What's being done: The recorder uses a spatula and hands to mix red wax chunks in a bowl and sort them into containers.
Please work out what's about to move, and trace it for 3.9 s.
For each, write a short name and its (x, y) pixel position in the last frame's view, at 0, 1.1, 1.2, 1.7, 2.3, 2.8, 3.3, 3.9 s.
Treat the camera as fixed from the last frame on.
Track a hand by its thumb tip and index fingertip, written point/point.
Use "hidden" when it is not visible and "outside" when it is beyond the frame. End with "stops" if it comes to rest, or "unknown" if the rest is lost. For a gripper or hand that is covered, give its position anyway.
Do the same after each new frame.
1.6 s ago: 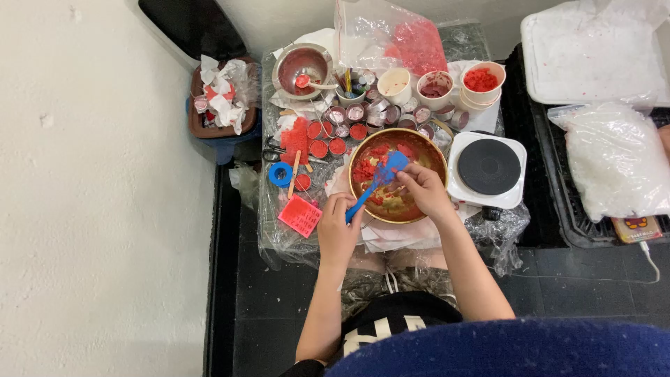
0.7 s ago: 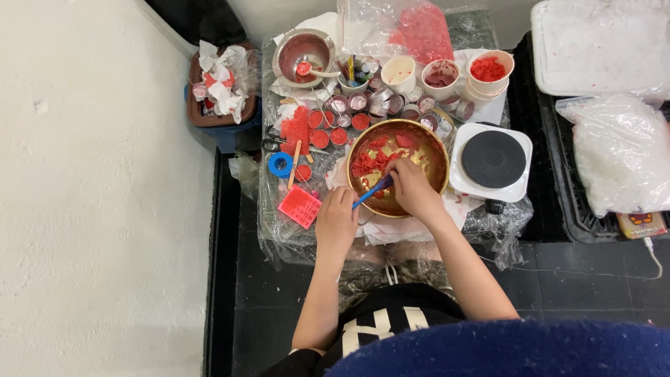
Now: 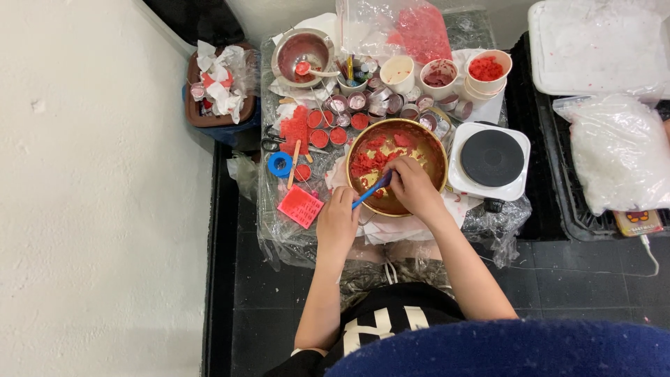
blue silicone spatula: (375, 188) (346, 198) (346, 198) (346, 198) (346, 198) (370, 175) (372, 180) (375, 181)
left hand: (360, 205)/(355, 198) (448, 207)/(429, 153) (446, 201)/(428, 153) (424, 184)/(420, 169) (395, 167)/(412, 157) (351, 196)/(346, 185) (358, 197)/(352, 189) (359, 198)/(353, 191)
right hand: (392, 176)/(389, 170) (366, 147)/(361, 146) (364, 143)/(364, 143) (347, 135)/(349, 135) (350, 134)/(348, 132) (398, 169)/(399, 159) (392, 176)/(391, 161) (399, 176)/(396, 159)

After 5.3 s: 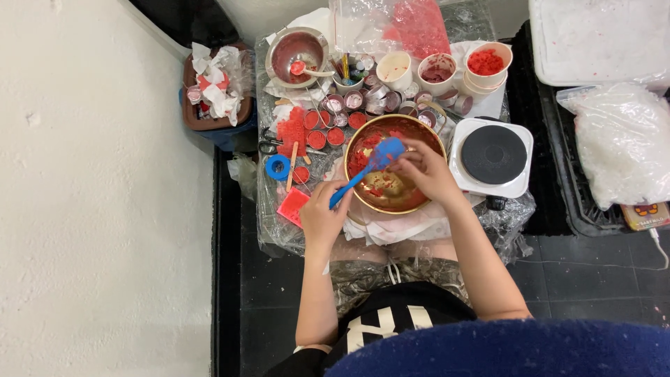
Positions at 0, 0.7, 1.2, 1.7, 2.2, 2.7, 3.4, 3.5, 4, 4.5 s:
left hand: (351, 189)/(344, 186) (358, 192)/(348, 200) (356, 195)/(345, 202) (348, 194)/(341, 193) (356, 194)/(344, 199) (356, 192)/(346, 197) (356, 191)/(346, 198) (359, 192)/(349, 198) (361, 193)/(351, 197) (351, 190)/(344, 182)
right hand: (401, 162)/(403, 136) (403, 148)/(391, 159) (382, 164)/(384, 146) (394, 158)/(387, 146) (392, 165)/(394, 146) (388, 168)/(386, 150) (376, 178)/(389, 141) (376, 177)/(393, 136) (381, 177)/(394, 137) (392, 163)/(391, 134)

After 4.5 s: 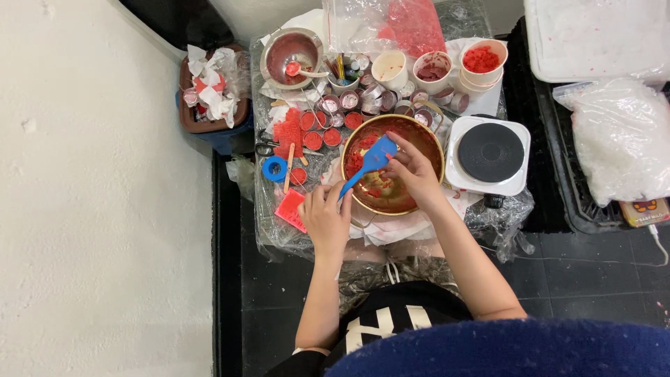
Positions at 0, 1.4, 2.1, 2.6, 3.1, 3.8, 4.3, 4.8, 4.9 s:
blue silicone spatula: (364, 171) (362, 182) (336, 166) (338, 165) (326, 175) stops
left hand: (350, 190)/(343, 182) (342, 196)/(335, 187) (321, 187)/(316, 180) (322, 182)/(319, 170) (363, 139)/(384, 130) (387, 140)/(399, 127) (380, 145)/(392, 136) (388, 156)/(399, 148) (386, 154)/(395, 154)
right hand: (390, 162)/(389, 133) (396, 152)/(397, 158) (398, 168)/(384, 143) (393, 165)/(388, 156) (402, 147)/(385, 159) (407, 151)/(366, 155) (403, 157)/(369, 155) (393, 170)/(377, 168) (390, 171)/(377, 166)

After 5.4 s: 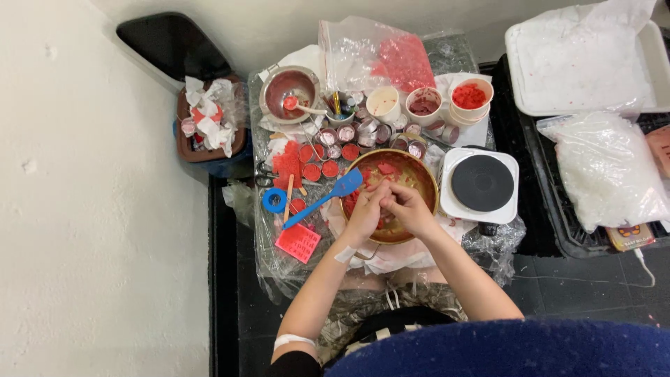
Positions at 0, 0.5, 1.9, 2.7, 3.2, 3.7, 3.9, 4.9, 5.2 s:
white paper cup for red wax: (470, 97) (470, 97) (452, 124) (391, 196) (389, 195) (400, 191) (402, 191) (393, 191) (391, 191)
left hand: (383, 183)/(382, 205) (401, 181)/(405, 178) (447, 162)/(430, 114) (353, 214)/(336, 198) (287, 212)/(285, 208) (301, 214)/(298, 210) (321, 214)/(319, 209) (410, 220)/(391, 185) (409, 219)/(393, 184)
right hand: (380, 201)/(372, 191) (428, 189)/(430, 161) (435, 153)/(473, 101) (389, 210)/(394, 176) (388, 190)/(398, 170) (408, 176)/(405, 168) (436, 159)/(398, 162) (419, 157)/(387, 163) (417, 158)/(387, 163)

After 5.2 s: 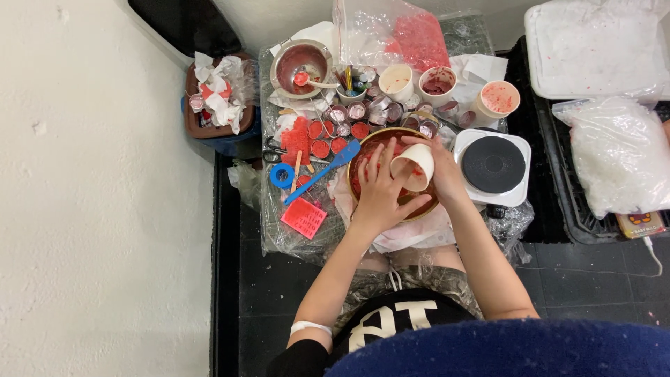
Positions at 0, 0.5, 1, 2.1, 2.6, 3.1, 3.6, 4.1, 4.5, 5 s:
white paper cup for red wax: (412, 167) (421, 158) (422, 149) (506, 96) (507, 90) (507, 84) stops
left hand: (427, 198)/(413, 162) (430, 203)/(424, 167) (383, 192)/(371, 193) (388, 200)/(376, 201) (385, 190)/(381, 179) (394, 182)/(387, 159) (392, 180)/(386, 171) (386, 183)/(379, 162) (388, 180)/(381, 169) (381, 180)/(384, 166)
right hand: (438, 136)/(406, 141) (449, 130)/(416, 132) (414, 161)/(421, 138) (485, 123)/(522, 82) (490, 110)/(521, 97) (401, 187)/(395, 160) (402, 180)/(404, 166) (402, 173)/(403, 162) (395, 179)/(395, 168) (406, 173)/(403, 161)

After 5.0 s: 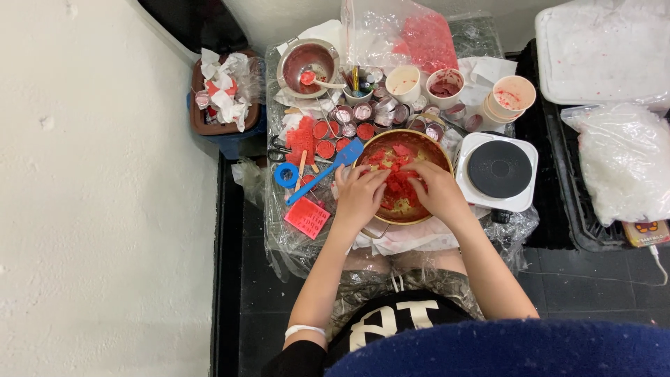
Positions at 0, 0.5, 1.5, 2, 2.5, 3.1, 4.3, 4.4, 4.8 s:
gold metal mixing bowl: (404, 176) (404, 176) (404, 176) (404, 175) (402, 174) (405, 191) stops
left hand: (384, 186)/(387, 172) (384, 183)/(383, 176) (375, 188)/(367, 190) (386, 217)/(387, 213) (395, 212)/(390, 216) (380, 187)/(374, 174) (311, 204)/(303, 196) (313, 206)/(298, 195) (315, 208)/(297, 195)
right hand: (408, 181)/(406, 168) (411, 173)/(408, 167) (416, 171)/(411, 165) (411, 167)/(406, 160) (407, 169)/(404, 162) (405, 176)/(402, 169) (406, 178)/(403, 170) (410, 177)/(403, 168) (417, 173)/(405, 161)

